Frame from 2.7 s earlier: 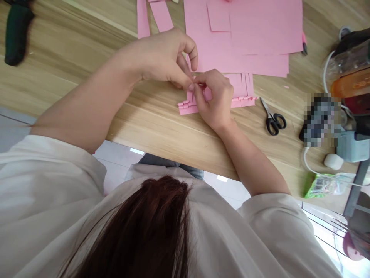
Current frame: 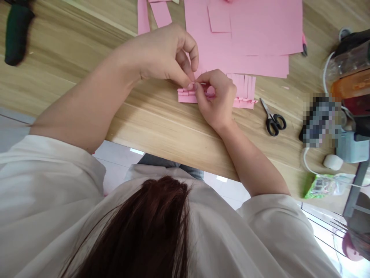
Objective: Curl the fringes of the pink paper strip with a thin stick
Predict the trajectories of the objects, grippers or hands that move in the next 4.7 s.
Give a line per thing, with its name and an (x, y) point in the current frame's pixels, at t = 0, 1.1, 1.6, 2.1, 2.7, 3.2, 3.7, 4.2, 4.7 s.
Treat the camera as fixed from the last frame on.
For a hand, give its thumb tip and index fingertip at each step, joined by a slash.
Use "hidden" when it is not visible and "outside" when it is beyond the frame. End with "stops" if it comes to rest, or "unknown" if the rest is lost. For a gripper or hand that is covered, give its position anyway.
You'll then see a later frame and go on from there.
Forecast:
fringed pink paper strip: (217, 90) (214, 91) (213, 92) (211, 92) stops
thin wooden stick: (199, 83) (197, 87) (196, 91) (197, 91) stops
left hand: (189, 88)/(194, 77) (184, 87)/(191, 76) (183, 91)/(191, 79) (184, 92)/(192, 84) (180, 89)/(190, 85) (180, 89)/(188, 86) (182, 90)/(188, 86) (181, 93)/(189, 88) (181, 95)/(189, 91)
right hand: (193, 82)/(193, 89) (188, 88)/(190, 91) (187, 91)/(190, 95) (195, 90)/(198, 96) (194, 90)/(198, 95) stops

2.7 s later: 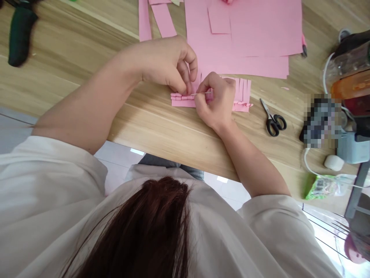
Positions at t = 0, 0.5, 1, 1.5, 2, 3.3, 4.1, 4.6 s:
left hand: (180, 90)/(191, 86) (180, 90)/(188, 87) (182, 91)/(189, 87) (182, 94)/(189, 89) (181, 96)/(189, 92) (183, 96)/(192, 92) stops

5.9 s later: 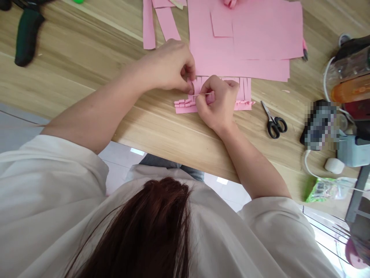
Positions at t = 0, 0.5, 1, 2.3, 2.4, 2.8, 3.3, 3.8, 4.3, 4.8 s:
thin wooden stick: (200, 94) (200, 93) (199, 91) (198, 83) (197, 82) (200, 79) (202, 80) stops
left hand: (188, 90)/(191, 83) (188, 88)/(192, 84) (189, 88)/(194, 82) (193, 79)/(201, 76) (194, 77)/(202, 72) (204, 79)/(207, 72) (200, 82)/(206, 76) (196, 80)/(205, 77) (197, 77)/(206, 80) (202, 79)/(206, 80)
right hand: (197, 93)/(202, 98) (197, 92)/(200, 96) (197, 91)/(198, 95) (200, 87)/(200, 91) (202, 88)/(200, 89) (208, 83)/(203, 85) (201, 82)/(199, 85) (203, 83)/(199, 82) (202, 81)/(200, 83) (207, 77)/(200, 82)

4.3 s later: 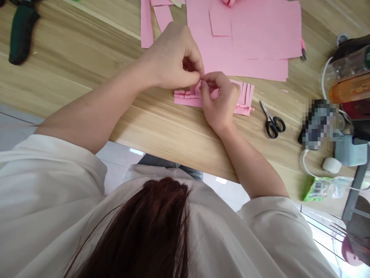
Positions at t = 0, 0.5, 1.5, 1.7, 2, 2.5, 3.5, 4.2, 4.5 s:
thin wooden stick: (202, 80) (203, 80) (202, 80) (202, 79) (202, 80) (202, 81) (198, 84) stops
left hand: (195, 76)/(204, 80) (200, 79)/(204, 80) (194, 77)/(199, 80) (193, 77)/(197, 79) (191, 76)/(199, 81) (189, 75)/(199, 84) (186, 80)/(187, 84) (187, 85)/(186, 84) (192, 83)/(193, 85)
right hand: (200, 80)/(198, 82) (205, 77)/(199, 81) (201, 79)/(198, 83) (200, 79)/(198, 82) (199, 79)/(199, 82) (201, 82)/(197, 83) (197, 85)/(192, 84) (193, 87)/(190, 89) (197, 86)/(193, 88)

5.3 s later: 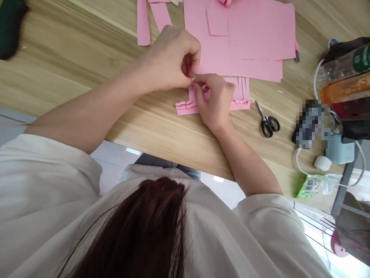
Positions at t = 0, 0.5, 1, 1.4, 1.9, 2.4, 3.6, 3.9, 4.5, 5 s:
left hand: (188, 81)/(193, 80) (189, 83)/(193, 80) (188, 81)/(189, 82) (183, 83)/(186, 82) (182, 82)/(185, 82) (184, 82)/(191, 80) (188, 81)/(188, 80) (190, 85)/(194, 75) (187, 84)/(192, 78) (189, 87)/(193, 80)

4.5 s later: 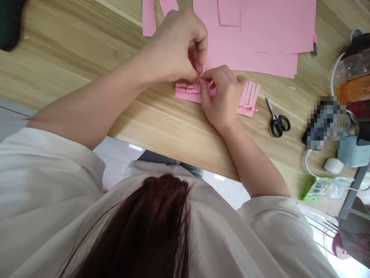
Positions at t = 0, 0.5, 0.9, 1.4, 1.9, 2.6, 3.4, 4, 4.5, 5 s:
thin wooden stick: (203, 79) (203, 79) (203, 79) (204, 79) (204, 79) (203, 80) (205, 81) (205, 80) (205, 81) (222, 73)
left hand: (194, 77)/(200, 71) (196, 81)/(201, 73) (191, 78)/(199, 73) (192, 79)/(200, 77) (190, 78)/(199, 79) (193, 79)/(195, 77) (192, 79)/(199, 78) (193, 82)/(198, 77) (193, 84)/(197, 77) (194, 83)/(196, 71)
right hand: (203, 80)/(198, 84) (204, 80)/(196, 85) (202, 80)/(197, 85) (205, 82)/(199, 85) (204, 82)/(199, 85) (204, 82)/(197, 87) (205, 83)/(199, 86) (203, 83)/(196, 85) (205, 82)/(198, 85) (217, 76)/(214, 76)

